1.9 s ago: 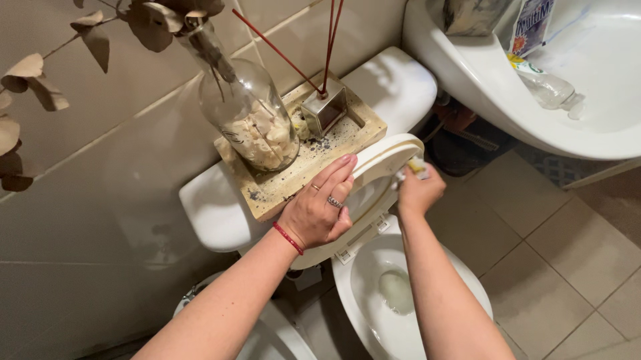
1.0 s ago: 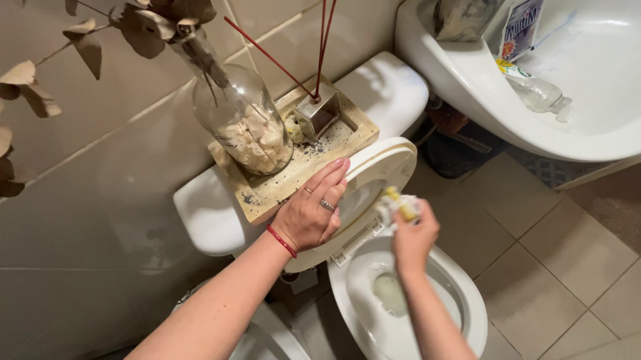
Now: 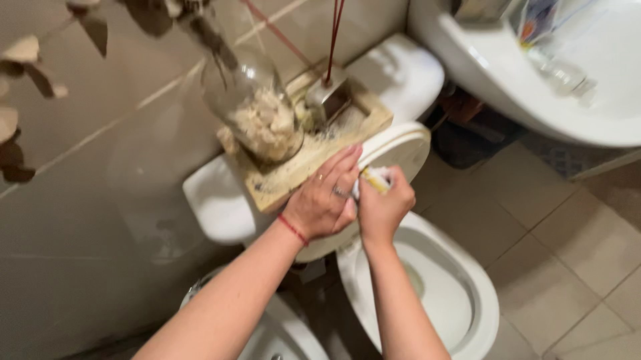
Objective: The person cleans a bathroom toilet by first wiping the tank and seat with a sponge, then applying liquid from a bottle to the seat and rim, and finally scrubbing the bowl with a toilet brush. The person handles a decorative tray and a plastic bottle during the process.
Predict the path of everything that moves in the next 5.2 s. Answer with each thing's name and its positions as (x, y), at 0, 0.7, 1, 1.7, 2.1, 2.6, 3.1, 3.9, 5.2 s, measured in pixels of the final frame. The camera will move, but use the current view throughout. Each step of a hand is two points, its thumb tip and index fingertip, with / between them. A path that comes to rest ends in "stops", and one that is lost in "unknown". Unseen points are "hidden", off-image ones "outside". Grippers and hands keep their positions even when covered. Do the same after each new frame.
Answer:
soapy yellow sponge: (375, 180) (372, 180) (420, 244) (477, 263) (395, 219) (375, 230) (365, 239) (379, 219) (344, 273)
left hand: (349, 198)/(356, 165) (346, 198)/(355, 166) (347, 195)/(358, 166) (350, 302)/(351, 289) (351, 282)/(340, 271) (352, 288)/(344, 277) (340, 278)/(339, 273) (346, 285)/(340, 271) (332, 309)/(333, 300)
right hand: (365, 173)/(376, 177) (362, 173)/(373, 177) (421, 242)/(431, 237) (457, 262)/(467, 256) (389, 233)/(390, 219) (378, 246)/(369, 233) (372, 253)/(361, 241) (379, 229)/(371, 219) (348, 291)/(340, 278)

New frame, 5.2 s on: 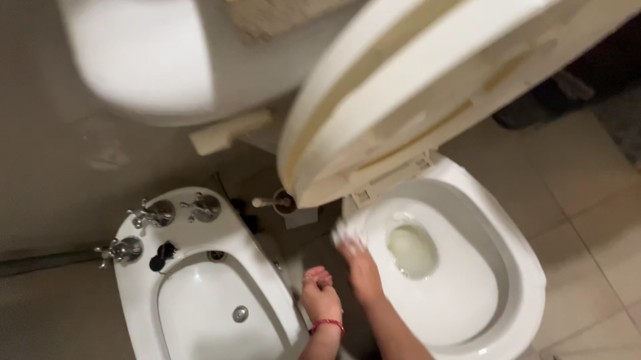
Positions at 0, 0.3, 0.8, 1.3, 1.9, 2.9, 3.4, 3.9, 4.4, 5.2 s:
soapy yellow sponge: (348, 238) (367, 306) (375, 200) (494, 287) hidden (493, 280) (377, 314) (537, 279) outside (495, 334)
left hand: (320, 281)/(324, 270) (316, 278)/(315, 272) (311, 265)/(308, 257) (345, 245)/(321, 228) (322, 258)/(310, 253) (332, 254)/(322, 245) (344, 260)/(332, 248) (340, 264)/(331, 254) (355, 257)/(342, 246) (347, 256)/(332, 244)
right hand: (349, 264)/(341, 244) (366, 347)/(362, 310) (363, 220)/(365, 214) (503, 308)/(484, 290) (359, 274)/(359, 256) (506, 307)/(495, 294) (371, 336)/(379, 310) (511, 287)/(526, 272) outside/(444, 354) (468, 334)/(492, 322)

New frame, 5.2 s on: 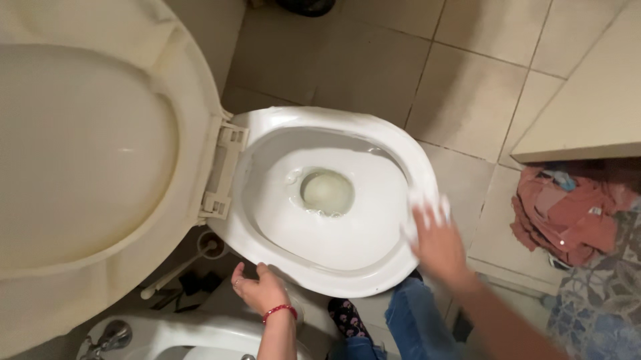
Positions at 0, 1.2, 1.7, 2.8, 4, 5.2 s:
soapy yellow sponge: (425, 213) (428, 140) (340, 266) (262, 234) hidden (440, 121)
left hand: (260, 266)/(244, 266) (244, 292)/(230, 294) (250, 264)/(240, 264) (243, 301)/(231, 302) (248, 294)/(241, 290) (257, 286)/(247, 273)
right hand: (405, 232)/(417, 205) (405, 162)/(412, 134) (314, 287)/(327, 259) (277, 259)/(265, 246) (315, 254)/(299, 230) (461, 139)/(436, 118)

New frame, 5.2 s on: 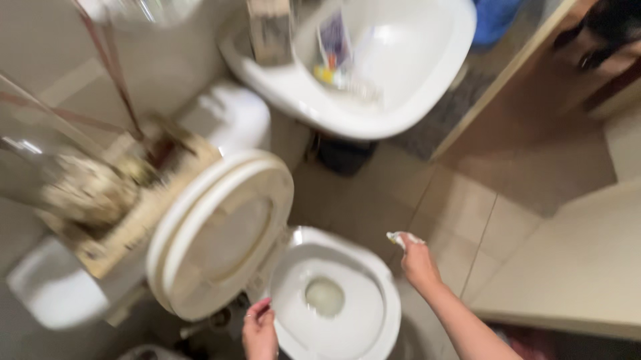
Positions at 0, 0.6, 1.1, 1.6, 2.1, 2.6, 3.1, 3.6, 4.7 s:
soapy yellow sponge: (403, 239) (398, 71) hidden hidden hidden hidden hidden hidden hidden
white toilet brush: (203, 325) (203, 325) (203, 325) (203, 325) (209, 301) (212, 284) (234, 356) (344, 284) (384, 272)
left hand: (271, 309)/(266, 299) (326, 207)/(328, 197) (290, 294)/(290, 283) (225, 320)/(226, 313) (217, 296)/(210, 284) (204, 295)/(202, 297) outside (338, 307)/(334, 308) (284, 322)/(287, 320)
right hand: (411, 252)/(401, 237) (422, 62)/(418, 41) (355, 169)/(334, 164) (281, 271)/(273, 269) (323, 281)/(320, 278) (330, 290)/(327, 288) (318, 340)/(315, 338) (359, 291)/(352, 296) (398, 281)/(398, 281)

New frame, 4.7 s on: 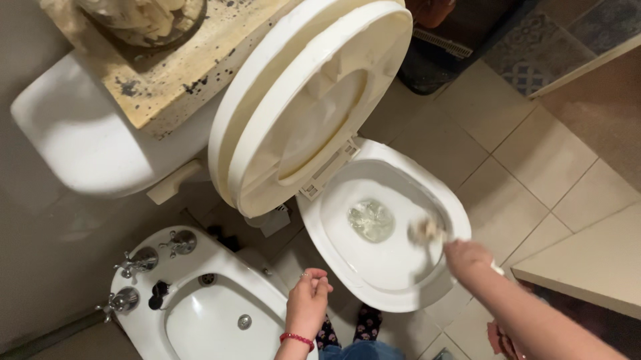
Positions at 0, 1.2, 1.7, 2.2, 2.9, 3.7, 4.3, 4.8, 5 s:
white toilet brush: (451, 243) (380, 273) (401, 233) (380, 213) (380, 212) (376, 211) (376, 214) (462, 239) (440, 206)
left hand: (324, 278)/(325, 276) (319, 282)/(320, 280) (313, 277)/(313, 275) (300, 278)/(301, 276) (307, 254)/(309, 253) (313, 257)/(314, 255) (309, 253)/(311, 251) (315, 250)/(315, 248) (317, 251)/(318, 249)
right hand: (453, 255)/(451, 255) (391, 275)/(397, 279) (403, 240)/(397, 229) (382, 225)/(373, 216) (392, 236)/(383, 220) (386, 235)/(383, 214) (384, 237)/(382, 220) (469, 244)/(464, 245) (455, 220)/(456, 222)

